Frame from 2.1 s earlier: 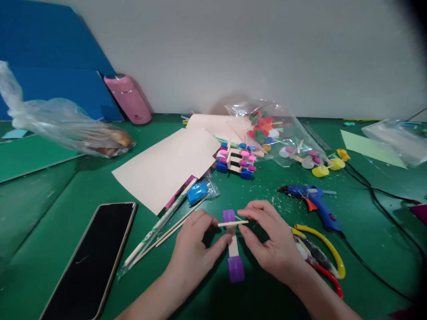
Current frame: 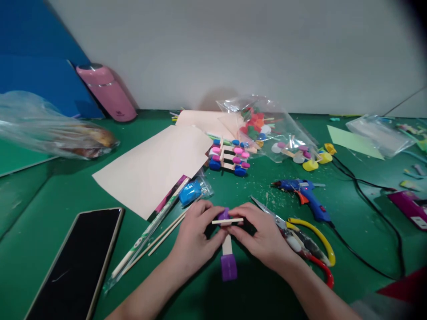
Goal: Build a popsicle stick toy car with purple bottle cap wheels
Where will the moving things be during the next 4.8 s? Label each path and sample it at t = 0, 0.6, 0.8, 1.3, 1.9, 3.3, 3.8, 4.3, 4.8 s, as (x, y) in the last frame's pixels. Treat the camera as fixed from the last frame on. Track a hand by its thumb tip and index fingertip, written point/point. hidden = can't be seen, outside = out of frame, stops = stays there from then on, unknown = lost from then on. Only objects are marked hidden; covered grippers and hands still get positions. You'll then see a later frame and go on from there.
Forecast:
popsicle stick toy car with purple wheels: (227, 244) (230, 243) (231, 245) (231, 249) (230, 245) (224, 258) (221, 272) (218, 281) (217, 280)
scissors with red and yellow handles: (292, 236) (292, 236) (292, 236) (294, 237) (293, 236) (281, 237) (285, 239) (286, 245) (284, 247)
left hand: (224, 225)/(228, 212) (227, 225)/(230, 213) (226, 229)/(227, 211) (229, 227)/(230, 214) (230, 223)/(234, 214) (230, 235)/(235, 234) (237, 242)/(235, 245) (238, 251)/(232, 255) (236, 252)/(233, 255)
right hand: (232, 228)/(226, 217) (237, 225)/(227, 218) (249, 227)/(242, 210) (302, 236)/(297, 223) (312, 254)/(306, 232) (290, 248)/(285, 214) (294, 253)/(284, 217) (298, 258)/(285, 223) (296, 259)/(281, 226)

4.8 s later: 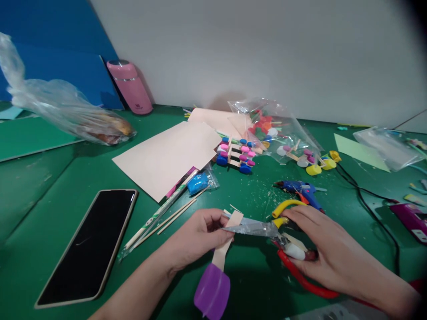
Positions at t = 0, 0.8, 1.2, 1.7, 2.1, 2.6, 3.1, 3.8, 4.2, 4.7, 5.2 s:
popsicle stick toy car with purple wheels: (220, 256) (219, 258) (219, 258) (221, 252) (225, 244) (231, 235) (231, 233) (231, 234) (233, 234) stops
scissors with red and yellow handles: (282, 238) (281, 239) (282, 233) (278, 216) (281, 218) stops
left hand: (238, 235)/(234, 238) (238, 233)/(234, 237) (239, 233)/(231, 237) (230, 217)/(231, 226) (232, 216)/(239, 216) (228, 215)/(236, 213) (229, 214)/(232, 212) (230, 214)/(233, 214) (231, 215)/(233, 216) (233, 216)/(237, 217) (233, 219)/(236, 212)
right hand: (292, 250)/(280, 219) (289, 248)/(278, 226) (284, 242)/(279, 222) (283, 227)/(285, 211) (242, 227)/(239, 210) (236, 214)/(231, 208) (236, 212)/(231, 208) (235, 213)/(232, 210) (239, 216)/(232, 209) (239, 217)/(233, 209) (247, 216)/(241, 201)

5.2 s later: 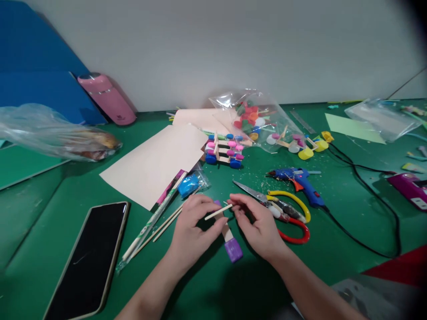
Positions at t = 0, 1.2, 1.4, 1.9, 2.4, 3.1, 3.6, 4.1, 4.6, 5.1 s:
popsicle stick toy car with purple wheels: (227, 232) (226, 239) (225, 239) (227, 237) (229, 237) (261, 211) (255, 213) (255, 213) (231, 222) (220, 226)
small cut piece of popsicle stick: hidden hidden hidden hidden hidden (218, 222) (218, 222) (219, 234) (221, 250) (223, 270)
left hand: (222, 217)/(224, 210) (224, 223)/(227, 212) (224, 220)/(228, 217) (221, 220)/(225, 221) (218, 225)/(220, 222) (217, 230)/(218, 222) (204, 209)/(206, 214) (219, 218)/(217, 222) (191, 241)/(192, 248) (223, 276)/(221, 280)
right hand: (237, 212)/(229, 198) (226, 222)/(219, 224) (227, 222)/(222, 226) (236, 228)/(231, 218) (234, 262)/(233, 238) (272, 230)/(271, 215) (267, 231)/(267, 215) (266, 231)/(265, 214) (246, 236)/(241, 220) (231, 278)/(226, 272)

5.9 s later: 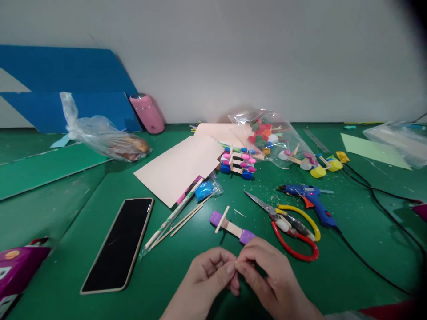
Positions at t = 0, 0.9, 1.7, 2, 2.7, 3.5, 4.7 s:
small cut piece of popsicle stick: hidden (236, 263) (234, 258) (232, 245) (228, 204) (228, 210) (226, 210)
left hand: (238, 260)/(239, 273) (236, 260)/(240, 266) (233, 257)/(233, 267) (228, 247)/(232, 256) (228, 199)/(224, 209) (228, 203)/(224, 213) (228, 205)/(226, 217)
right hand: (242, 264)/(241, 277) (239, 261)/(240, 276) (239, 257)/(242, 268) (237, 245)/(240, 254) (236, 220)/(234, 205) (234, 208)/(229, 208) (232, 208)/(230, 215)

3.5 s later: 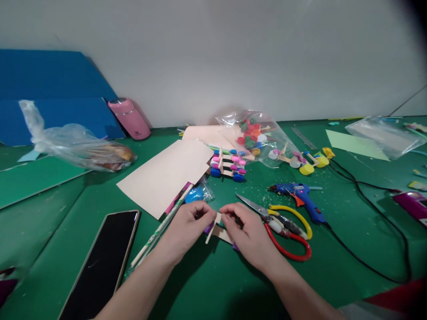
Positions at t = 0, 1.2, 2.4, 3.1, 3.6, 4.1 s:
small cut piece of popsicle stick: (218, 218) (217, 219) (217, 220) (227, 236) (221, 267) (216, 254)
left hand: (218, 212)/(213, 222) (218, 213)/(217, 226) (219, 225)/(218, 225) (226, 242)/(228, 247) (217, 273)/(221, 281) (207, 263)/(216, 260)
right hand: (224, 216)/(219, 216) (222, 217)/(220, 224) (223, 217)/(221, 224) (234, 244)/(236, 253) (301, 212)/(298, 208) (304, 207)/(306, 200)

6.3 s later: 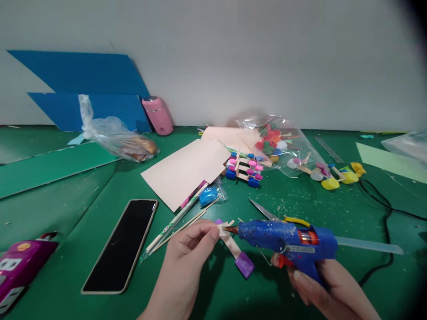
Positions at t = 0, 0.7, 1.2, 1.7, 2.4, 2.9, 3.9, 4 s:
right hand: (290, 270)/(293, 283) (294, 270)/(283, 268) (291, 275)/(281, 274) (288, 271)/(277, 268) (291, 269)/(281, 272) (290, 270)/(281, 270) (289, 269)/(280, 271) (293, 269)/(284, 272)

